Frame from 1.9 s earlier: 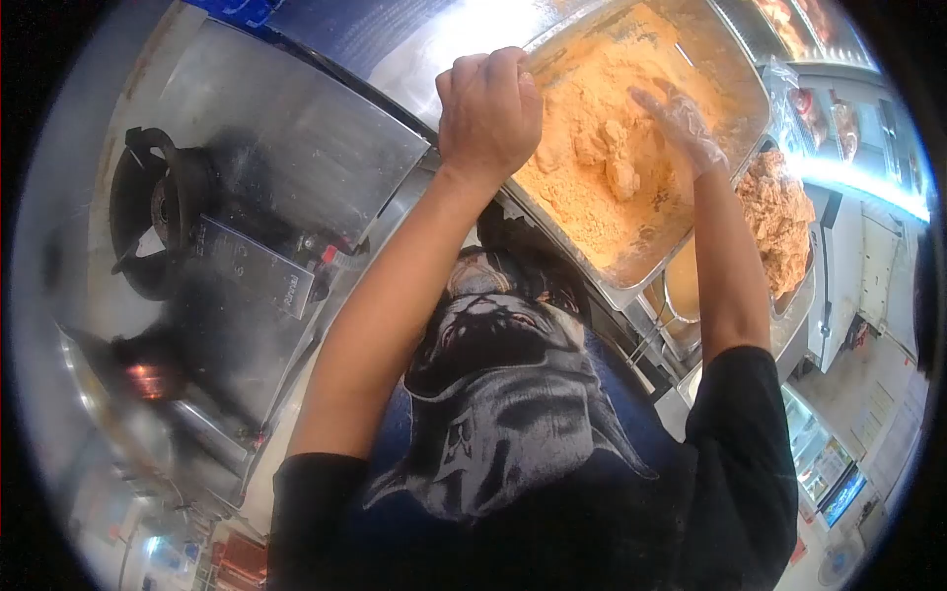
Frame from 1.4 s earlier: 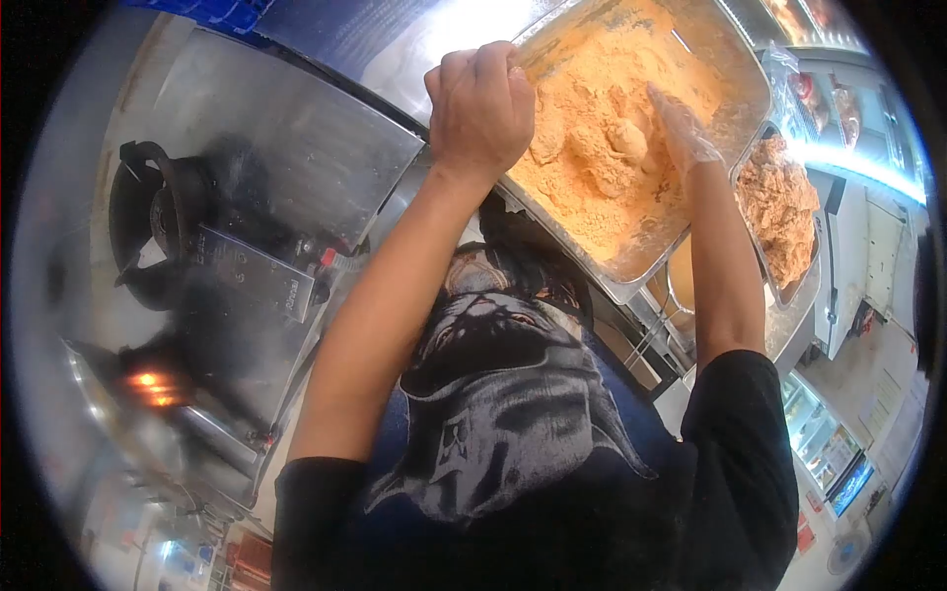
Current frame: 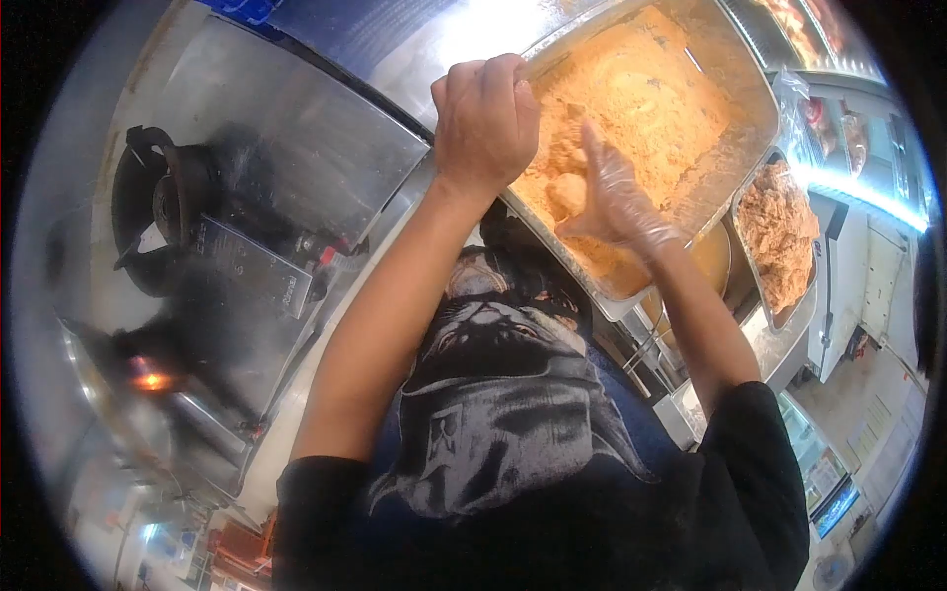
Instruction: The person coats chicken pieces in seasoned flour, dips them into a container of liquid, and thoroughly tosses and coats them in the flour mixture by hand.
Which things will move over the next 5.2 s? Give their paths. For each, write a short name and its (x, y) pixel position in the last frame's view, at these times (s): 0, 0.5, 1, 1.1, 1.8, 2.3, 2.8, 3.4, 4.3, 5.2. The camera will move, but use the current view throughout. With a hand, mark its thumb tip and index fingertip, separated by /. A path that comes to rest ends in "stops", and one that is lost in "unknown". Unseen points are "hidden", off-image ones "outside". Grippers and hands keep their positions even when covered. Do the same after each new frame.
floured chicken piece: (567, 194) (626, 108) (573, 72) (553, 91) (572, 74) (584, 157) (579, 137) (573, 114) (551, 105) (615, 142)
floured chicken piece: (564, 148) hidden hidden hidden hidden (598, 103) hidden hidden hidden hidden
right hand: (557, 214)/(588, 122) (599, 123)/(641, 92) (551, 104)/(573, 59) (530, 114)/(561, 71) (543, 102)/(581, 60) (588, 115)/(611, 90) (538, 119)/(553, 94) (572, 178)/(602, 141) (542, 123)/(570, 82) (589, 110)/(630, 75)

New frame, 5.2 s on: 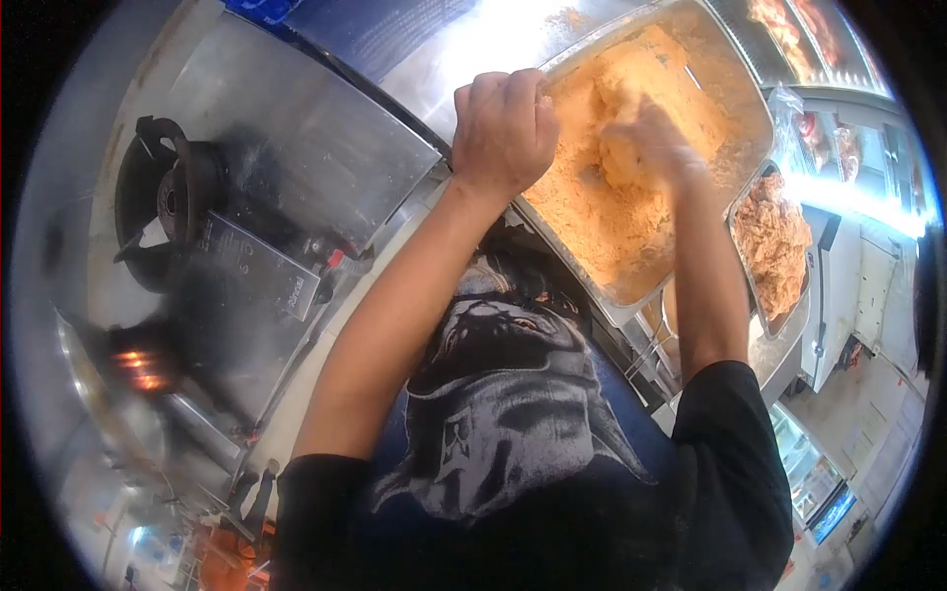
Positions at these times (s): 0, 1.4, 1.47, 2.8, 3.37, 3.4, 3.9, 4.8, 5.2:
floured chicken piece: (621, 155) hidden hidden (594, 192) (594, 192) (594, 192) (594, 192) (631, 131) (576, 127)
right hand: (596, 125)/(634, 92) (571, 211)/(564, 130) (570, 206)/(563, 126) (584, 174)/(610, 117) (624, 134)/(634, 100) (628, 126)/(636, 97) (582, 133)/(585, 106) (617, 148)/(647, 110) (559, 143)/(590, 98)

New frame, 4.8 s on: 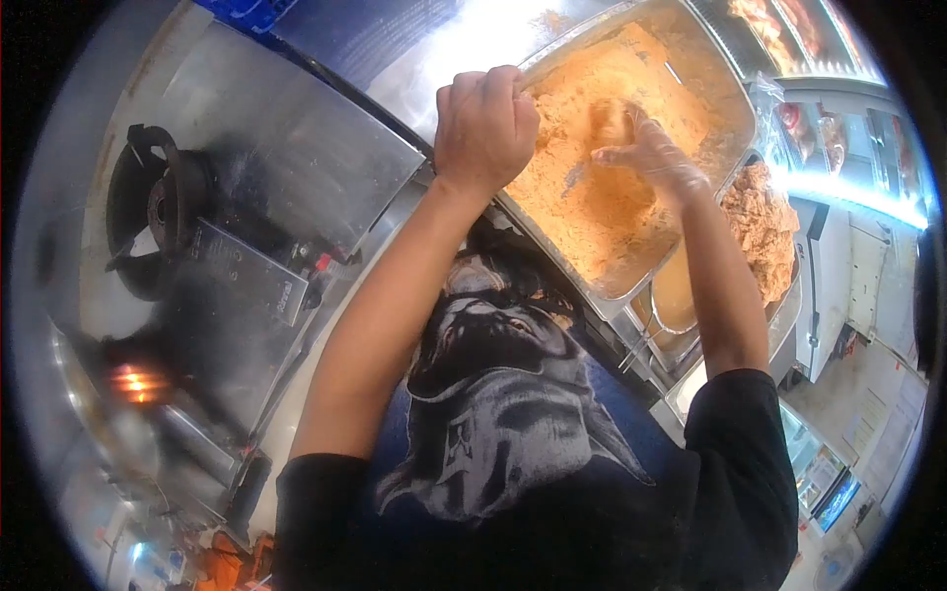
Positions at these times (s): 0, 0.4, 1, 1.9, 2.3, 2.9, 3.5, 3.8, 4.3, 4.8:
floured chicken piece: (610, 123) (555, 121) hidden hidden (557, 109) (550, 114) (544, 103) (551, 112) stops
floured chicken piece: hidden hidden hidden hidden (582, 191) (585, 159) (588, 125) (589, 107) stops
floured chicken piece: hidden hidden hidden hidden (625, 194) (625, 194) (625, 194) (625, 194) (563, 173) (557, 156)
right hand: (599, 143)/(627, 105) (541, 141)/(571, 96) (515, 128)/(532, 95) (503, 148)/(533, 98) (548, 145)/(580, 89) (560, 131)/(565, 102) (522, 133)/(561, 108) (570, 138)/(603, 103) (572, 193)/(586, 170) (583, 188)/(610, 166)

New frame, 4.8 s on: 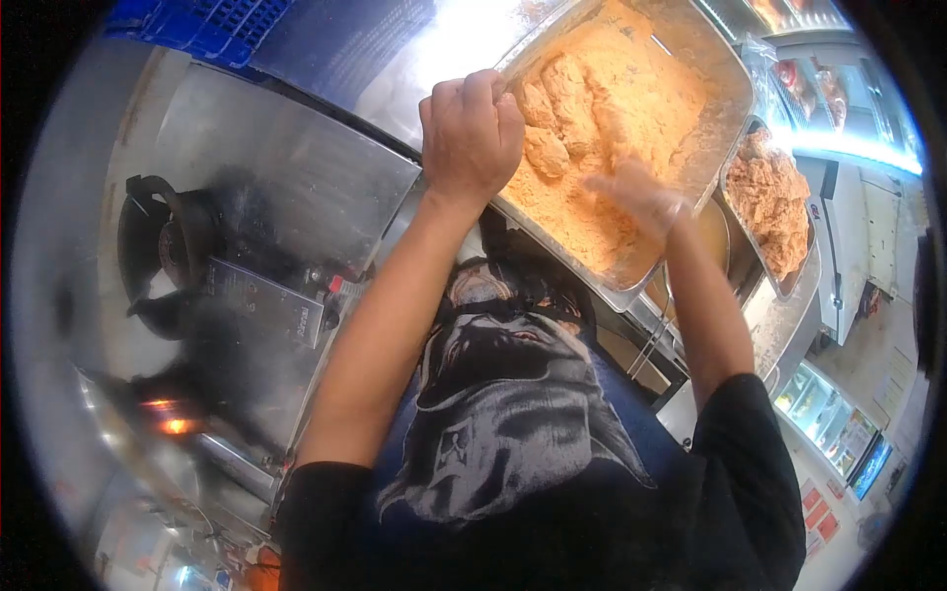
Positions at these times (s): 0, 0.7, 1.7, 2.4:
right hand: (583, 178)/(609, 151) (553, 169)/(559, 155) (566, 137)/(575, 115) (517, 165)/(536, 135)

